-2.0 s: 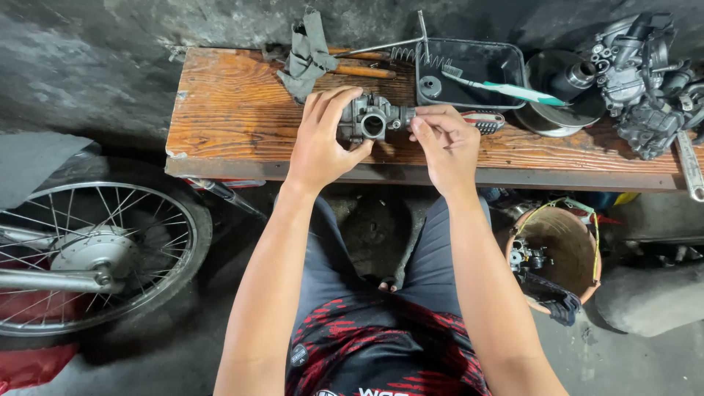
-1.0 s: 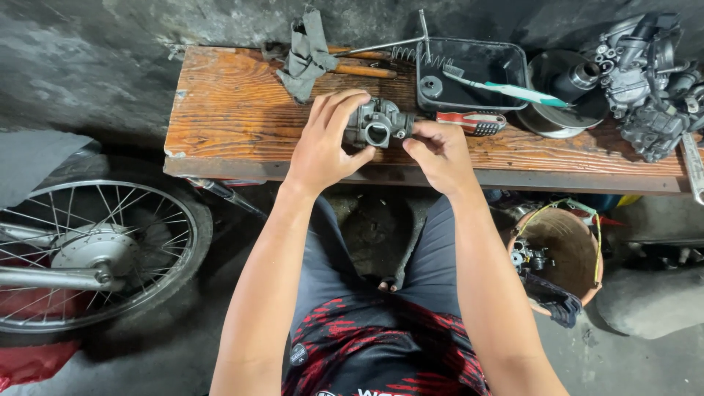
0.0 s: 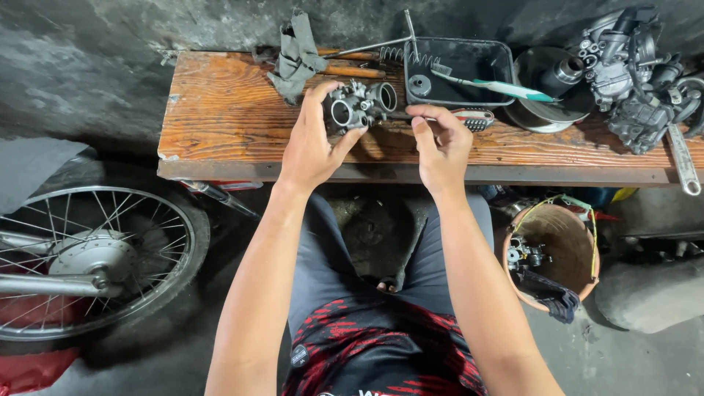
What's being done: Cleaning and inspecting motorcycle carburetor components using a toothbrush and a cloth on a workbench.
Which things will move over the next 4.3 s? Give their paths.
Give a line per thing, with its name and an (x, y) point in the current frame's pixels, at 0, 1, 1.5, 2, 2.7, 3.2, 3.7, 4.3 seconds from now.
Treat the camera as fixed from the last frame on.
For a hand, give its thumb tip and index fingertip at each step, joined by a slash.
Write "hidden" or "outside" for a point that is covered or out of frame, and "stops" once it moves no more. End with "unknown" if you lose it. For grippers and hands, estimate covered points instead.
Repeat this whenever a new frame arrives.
small silver carburetor body: (352, 107) (353, 113) (351, 110) (348, 107) (346, 112) (344, 113) (323, 116) (339, 112)
metal coil spring: (410, 57) (410, 57) (402, 50) (405, 77) (408, 116) (396, 122) (375, 117) (390, 119)
left hand: (361, 125)/(335, 86) (373, 139)/(353, 103) (369, 133)/(351, 99) (363, 126)/(347, 92) (361, 129)/(343, 107) (355, 128)/(340, 110) (336, 131)/(317, 115) (363, 140)/(341, 115)
right hand: (416, 119)/(406, 112) (510, 100)/(505, 89) (427, 60)/(425, 52) (447, 107)/(444, 96) (430, 130)/(428, 117) (414, 132)/(412, 117) (383, 123)/(380, 111) (396, 124)/(393, 110)

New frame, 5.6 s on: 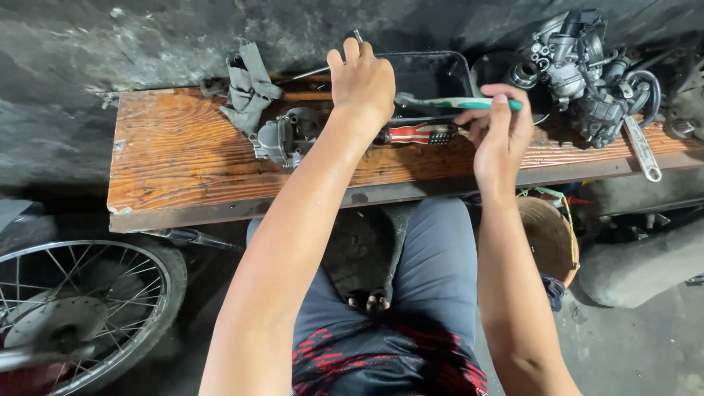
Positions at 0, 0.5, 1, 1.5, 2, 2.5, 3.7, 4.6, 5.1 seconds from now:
green and white toothbrush: (459, 102) (457, 107) (465, 109) (467, 107) (470, 105) (461, 108) (476, 108) stops
round gray carburetor cap: hidden (391, 98) (391, 103) (390, 100) (397, 84) (398, 88) (401, 86) (412, 73) (415, 69)
left hand: (378, 103)/(379, 94) (389, 106)/(377, 101) (396, 121)/(389, 108) (393, 108)/(371, 96) (403, 95)/(391, 79) (410, 96)/(395, 74) (412, 94)/(394, 75) (420, 89)/(410, 52) (423, 86)/(419, 48)
right hand: (503, 95)/(485, 94) (474, 101)/(464, 105) (487, 101)/(472, 107) (487, 101)/(472, 105) (503, 109)/(483, 107) (491, 112)/(474, 109) (507, 108)/(489, 112) (501, 103)/(484, 106) (521, 112)/(500, 114)

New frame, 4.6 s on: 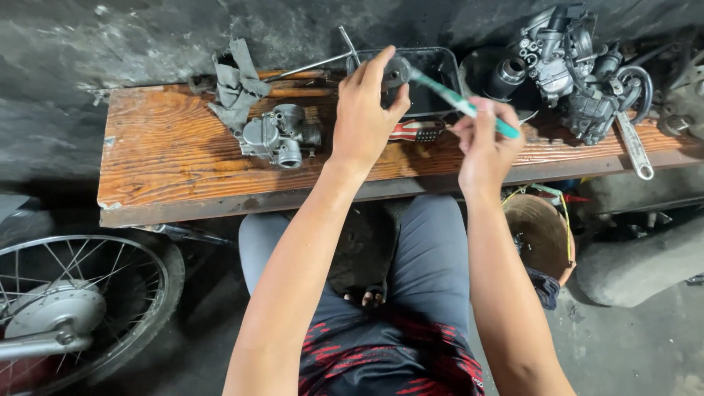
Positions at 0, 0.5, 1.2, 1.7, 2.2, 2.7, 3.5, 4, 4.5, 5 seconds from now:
green and white toothbrush: (461, 103) (465, 104) (451, 100) (458, 101) (474, 93) (463, 98) (457, 96) (457, 96) (461, 96) (457, 101)
left hand: (404, 88)/(393, 51) (405, 85)/(402, 47) (413, 94)/(403, 58) (410, 90)/(403, 55) (411, 90)/(408, 63) (403, 92)/(386, 48) (402, 90)/(392, 47) (408, 81)/(400, 53) (403, 83)/(395, 59) (395, 83)/(389, 47)
right hand: (484, 102)/(469, 105) (504, 112)/(484, 113) (481, 110)/(464, 105) (472, 105)/(460, 101) (510, 108)/(490, 99) (497, 111)/(480, 103) (487, 110)/(469, 99) (486, 109)/(470, 99) (489, 110)/(474, 99) (488, 110)/(470, 104)

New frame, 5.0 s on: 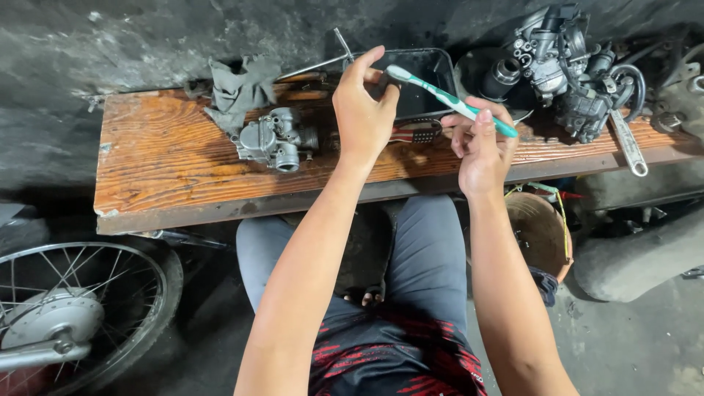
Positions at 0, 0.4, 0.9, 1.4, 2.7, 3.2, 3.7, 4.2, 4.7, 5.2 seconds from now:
green and white toothbrush: (453, 102) (455, 96) (454, 99) (476, 93) (465, 95) (459, 94) (461, 96) (465, 94) (461, 99) (459, 94)
left hand: (391, 85)/(385, 50) (394, 85)/(387, 52) (396, 78)/(390, 53) (402, 79)/(399, 65) (395, 80)/(398, 63) (404, 82)/(395, 79) (401, 80)/(390, 78) (397, 84)/(398, 72) (400, 84)/(393, 80) (399, 84)/(393, 71)
right hand: (484, 111)/(467, 104) (486, 110)/(467, 101) (476, 104)/(460, 99) (510, 110)/(493, 99) (496, 106)/(478, 98) (486, 109)/(471, 99) (496, 110)/(478, 100) (501, 108)/(482, 100) (497, 111)/(477, 104) (490, 109)/(472, 98)

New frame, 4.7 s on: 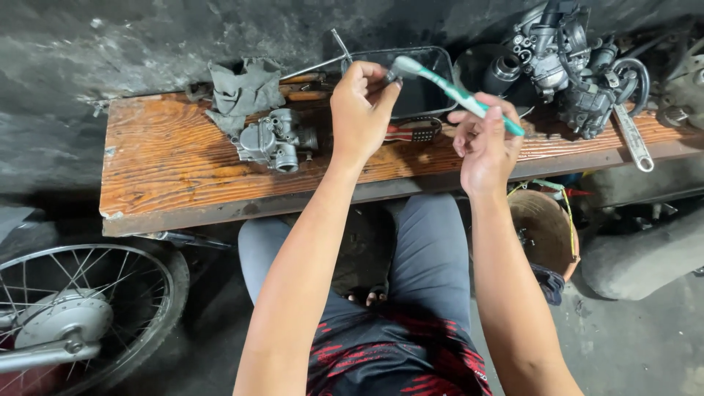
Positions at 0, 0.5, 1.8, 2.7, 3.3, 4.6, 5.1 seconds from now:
green and white toothbrush: (460, 97) (457, 92) (457, 95) (476, 96) (455, 102) (448, 103) (454, 104)
left hand: (398, 83)/(390, 80) (397, 83)/(390, 70) (391, 77)/(390, 73) (400, 97)/(388, 59) (405, 95)/(390, 62) (401, 94)/(389, 60) (405, 98)/(379, 54)
right hand: (495, 108)/(476, 102) (488, 107)/(471, 96) (487, 101)/(469, 99) (518, 108)/(496, 103) (487, 107)/(469, 110) (481, 107)/(463, 105) (488, 107)/(472, 111)

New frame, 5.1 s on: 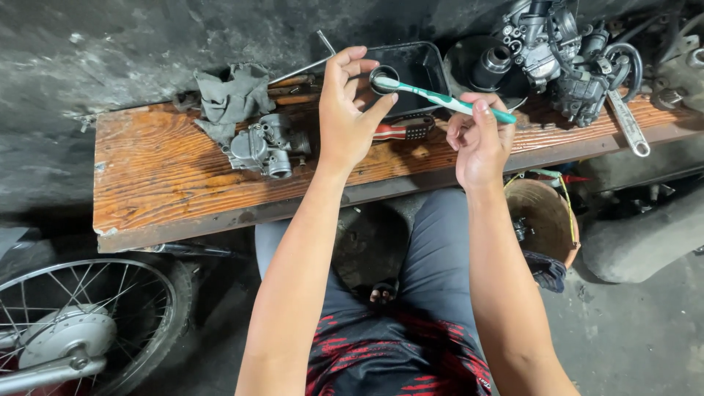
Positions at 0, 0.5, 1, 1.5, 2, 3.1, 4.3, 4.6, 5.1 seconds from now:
green and white toothbrush: (445, 100) (448, 96) (443, 97) (461, 92) (453, 89) (442, 96) stops
round gray carburetor cap: (384, 79) (385, 80) (385, 81) (385, 76) (379, 83) (359, 94) (352, 85) (344, 106) (343, 91)
gray cloth rag: (232, 100) (232, 100) (232, 100) (232, 100) (232, 100) (232, 100) (232, 100) (230, 95) (167, 60)
left hand: (395, 98)/(366, 54) (388, 89)/(378, 57) (384, 89)/(383, 62) (395, 87)/(382, 59) (388, 93)/(390, 51) (371, 104)/(368, 87) (305, 76)/(297, 53) (221, 101)/(189, 94) (126, 49)/(132, 65)
right hand: (479, 102)/(464, 106) (483, 99)/(467, 102) (478, 100)/(457, 99) (485, 94)/(471, 95) (468, 97)/(472, 77) (468, 109)/(530, 66) (352, 84)/(353, 81) (343, 99)/(343, 91) (349, 84)/(343, 70)

